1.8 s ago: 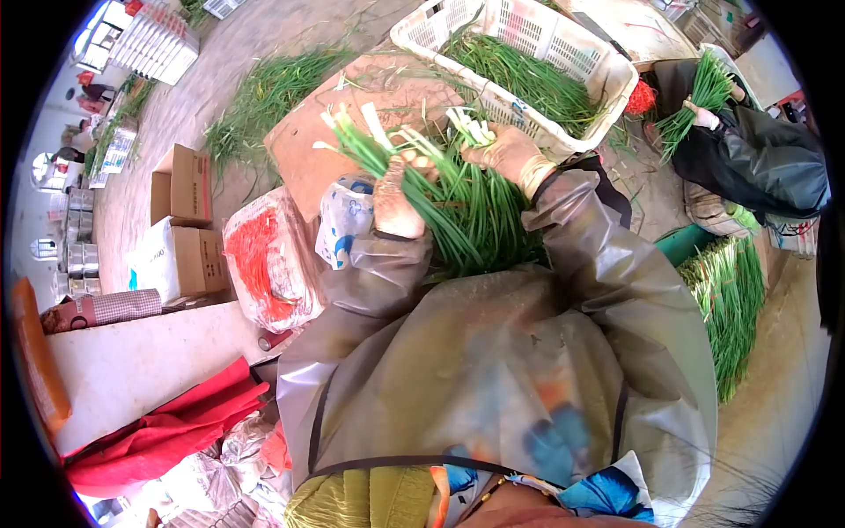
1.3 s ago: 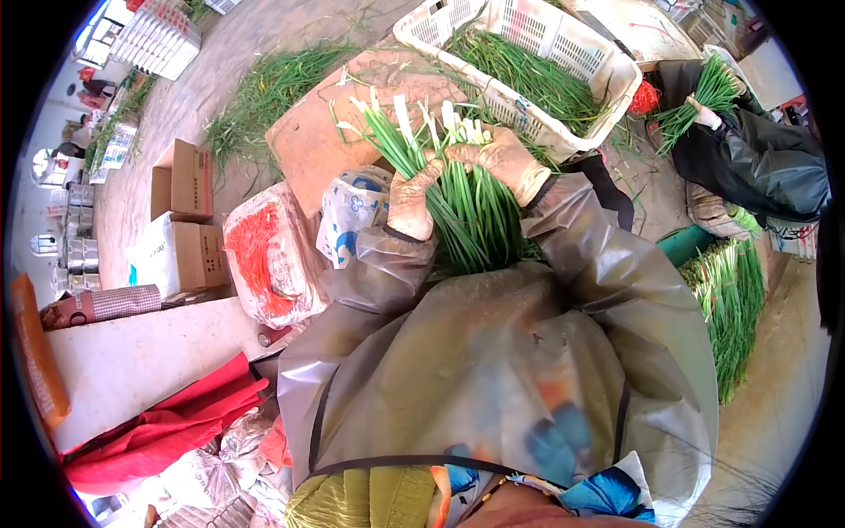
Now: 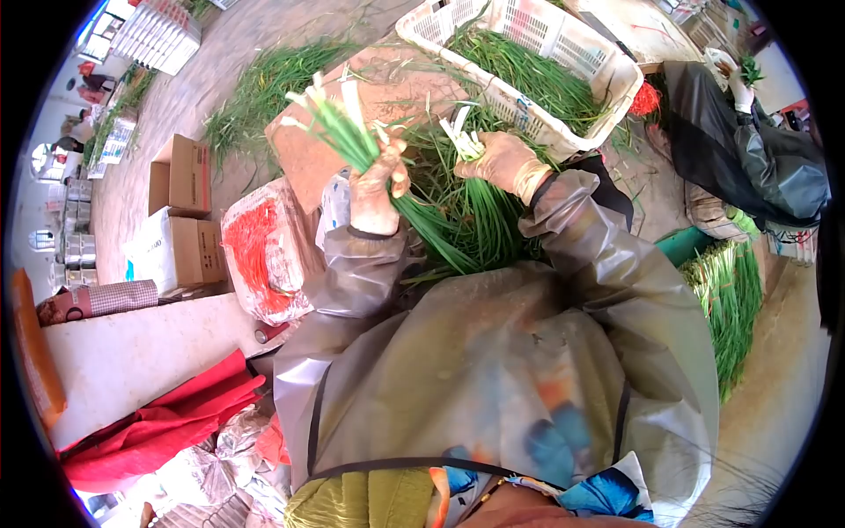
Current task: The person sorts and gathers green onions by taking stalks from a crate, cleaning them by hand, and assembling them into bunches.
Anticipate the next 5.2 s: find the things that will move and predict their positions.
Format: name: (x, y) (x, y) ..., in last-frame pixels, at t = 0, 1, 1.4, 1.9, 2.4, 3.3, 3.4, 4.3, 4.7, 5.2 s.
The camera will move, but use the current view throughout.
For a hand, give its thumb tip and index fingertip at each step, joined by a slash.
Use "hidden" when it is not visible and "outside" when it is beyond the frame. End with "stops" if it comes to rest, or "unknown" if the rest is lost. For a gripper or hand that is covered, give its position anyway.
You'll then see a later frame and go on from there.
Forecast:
bunch of green onions: (486, 195) (581, 112) (543, 130) (545, 117) (549, 150) (486, 182) (486, 182) (484, 183) (506, 172) (485, 172)
small bunch of green onions: (376, 169) (336, 206) (416, 149) (414, 157) (400, 168) (419, 169) (416, 165) (417, 164) (398, 179) (423, 164)
left hand: (398, 152)/(397, 147) (341, 177)/(340, 171) (458, 159)/(450, 135) (435, 159)/(433, 157) (403, 155)/(410, 145) (444, 167)/(442, 159) (442, 163)/(439, 155) (443, 177)/(437, 162) (424, 185)/(419, 172) (441, 172)/(441, 159)
right hand: (458, 171)/(469, 153) (624, 49)/(613, 40) (555, 67)/(548, 54) (595, 52)/(587, 37) (573, 76)/(555, 74) (462, 141)/(462, 135) (459, 142)/(459, 131) (455, 155)/(454, 145) (490, 131)/(482, 120) (462, 139)/(459, 131)

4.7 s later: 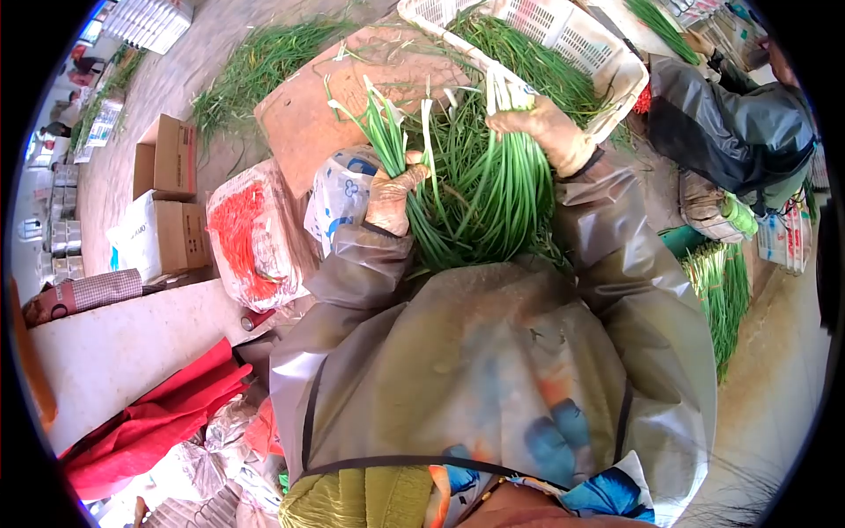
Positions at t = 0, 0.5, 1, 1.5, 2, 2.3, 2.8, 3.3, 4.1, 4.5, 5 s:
bunch of green onions: (515, 165) (492, 163) (526, 158) (533, 146) (494, 172) (483, 165) (501, 163) (535, 143) (494, 165) (486, 169) (519, 150)
small bunch of green onions: (397, 165) (427, 151) (435, 153) (405, 158) (415, 149) (426, 151) (432, 159) (411, 152) (433, 156) (437, 162) (403, 159)
left hand: (426, 173)/(420, 158) (447, 162)/(446, 147) (453, 165)/(458, 151) (426, 160)/(426, 147) (431, 155)/(434, 141) (438, 162)/(436, 146) (432, 169)/(430, 144) (420, 161)/(432, 154) (440, 170)/(452, 165) (447, 179)/(461, 172) (413, 167)/(431, 159)
right hand: (502, 122)/(492, 109) (470, 127)/(466, 118) (506, 113)/(494, 106) (527, 88)/(521, 86) (469, 135)/(447, 117) (455, 110)/(448, 95) (471, 120)/(465, 114) (514, 102)/(507, 89) (464, 122)/(459, 113) (452, 127)/(448, 122) (500, 107)/(508, 97)

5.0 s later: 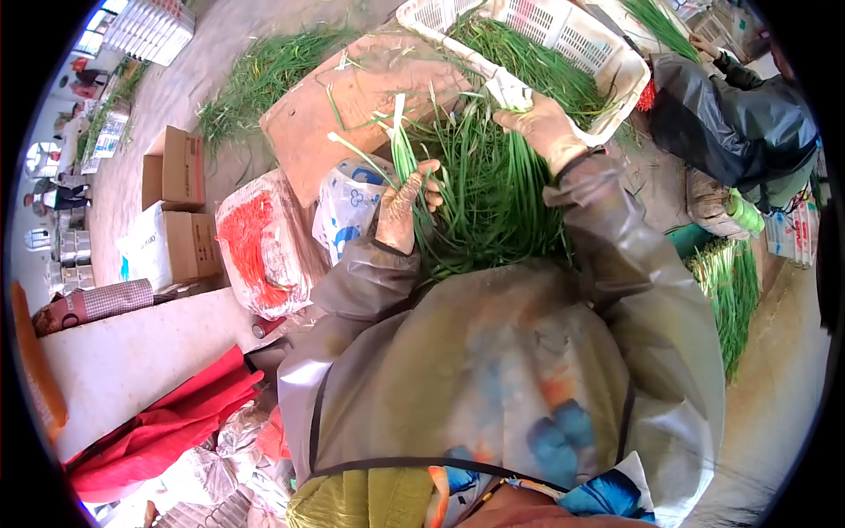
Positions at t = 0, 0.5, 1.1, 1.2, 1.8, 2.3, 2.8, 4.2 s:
bunch of green onions: (522, 156) (505, 174) (503, 170) (537, 127) (645, 53) (468, 192) (456, 232) (116, 307)
small bunch of green onions: (407, 169) (425, 171) (450, 171) (436, 159) hidden hidden hidden hidden
left hand: (417, 176)/(434, 168) (433, 189)/(451, 186) (466, 189)/(474, 184) (463, 183)/(469, 184) (443, 227)/(442, 199) (476, 126)/(492, 118) (446, 158)/(478, 167) (351, 222)/(358, 200)
right hand: (502, 113)/(509, 103) (472, 138)/(463, 131) (473, 113)/(465, 108) (531, 46)/(516, 41) outside (419, 81)/(442, 12) (392, 131)/(407, 120) (525, 156)/(522, 158)

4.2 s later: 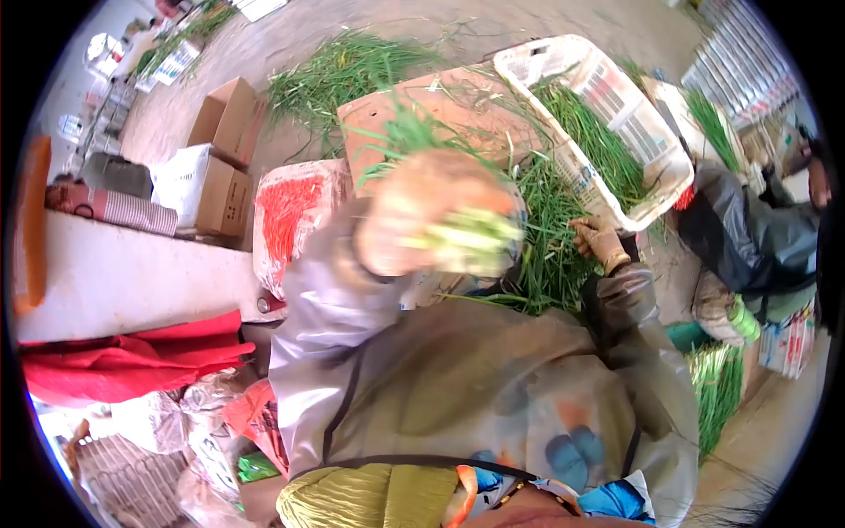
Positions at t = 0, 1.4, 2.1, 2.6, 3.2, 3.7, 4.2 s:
bunch of green onions: (436, 185) (408, 173) (432, 161) (430, 137) (396, 151) (401, 140) (401, 140)
red tie string: hidden (300, 230) (370, 146) (404, 118) (427, 111) hidden hidden
left hand: (488, 228)/(500, 213) (322, 227)/(314, 219) (390, 130)/(399, 123) (401, 122)/(390, 111) (373, 148)/(366, 147) (430, 97)/(433, 86) (551, 141)/(554, 134)
right hand: (577, 224)/(573, 226) (389, 172)/(391, 168) (409, 167)/(411, 156) (419, 113)/(420, 117) (392, 127)/(414, 127) (521, 232)/(525, 213) (582, 151)/(577, 158)

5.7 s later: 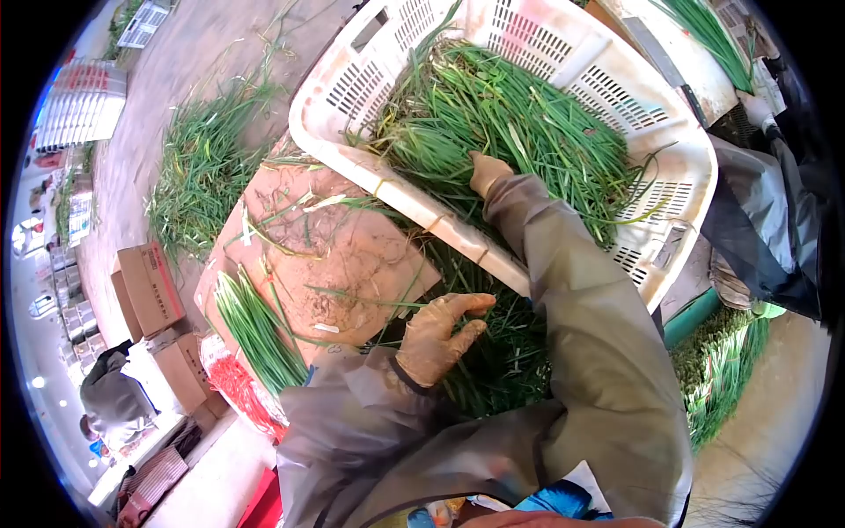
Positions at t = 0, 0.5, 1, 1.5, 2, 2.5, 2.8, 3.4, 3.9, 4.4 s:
bunch of untrimmed green onions: hidden hidden (440, 141) (461, 138) (527, 225) (543, 229) (568, 228) (771, 439) outside (351, 451)
left hand: (482, 325)/(488, 300) (482, 337)/(492, 310) (485, 339)/(493, 312) (471, 324)/(474, 296) (539, 251)/(516, 205) (517, 239)/(489, 183) (540, 213)/(548, 197) (546, 271)/(502, 179) outside (325, 458)/(358, 442)
right hand: (475, 179)/(476, 155) (518, 206)/(541, 183) (423, 137)/(445, 129) (464, 157)/(482, 103) (533, 274)/(547, 198) (561, 246)/(567, 222) (586, 245)/(601, 206) unknown

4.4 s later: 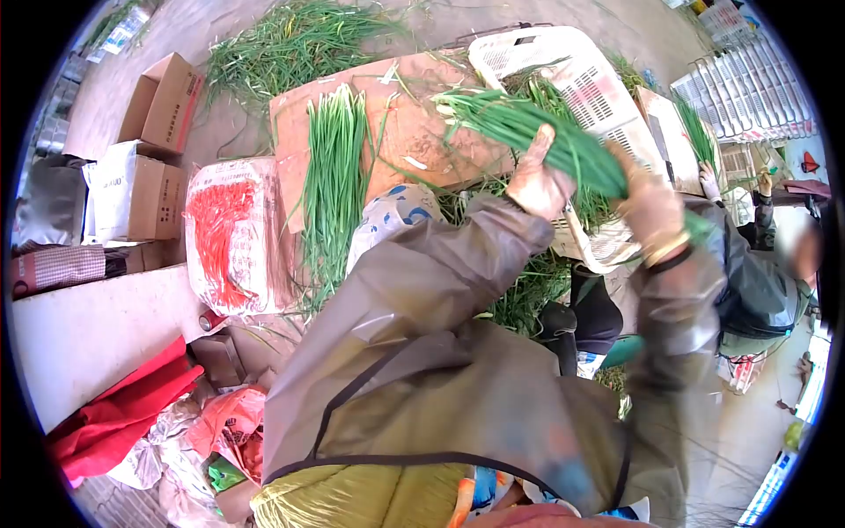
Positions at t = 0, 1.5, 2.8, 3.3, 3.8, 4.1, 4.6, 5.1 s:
bunch of untrimmed green onions: (548, 139) (512, 331) (447, 330) (437, 326) (435, 319) (457, 335) (448, 325) (430, 321)
left hand: (540, 130)/(566, 126) (468, 398)/(493, 347) (409, 375)/(449, 338) (404, 365)/(436, 326) (390, 355)/(432, 330) (411, 375)/(457, 347) (401, 362)/(450, 346) (386, 362)/(432, 325)
right hand: (620, 200)/(613, 143) (646, 206)/(624, 198) (524, 306)/(521, 264) (513, 295)/(506, 284) (558, 275)/(553, 273) (549, 273)/(543, 258) (524, 312)/(523, 298) (559, 307)/(569, 289)

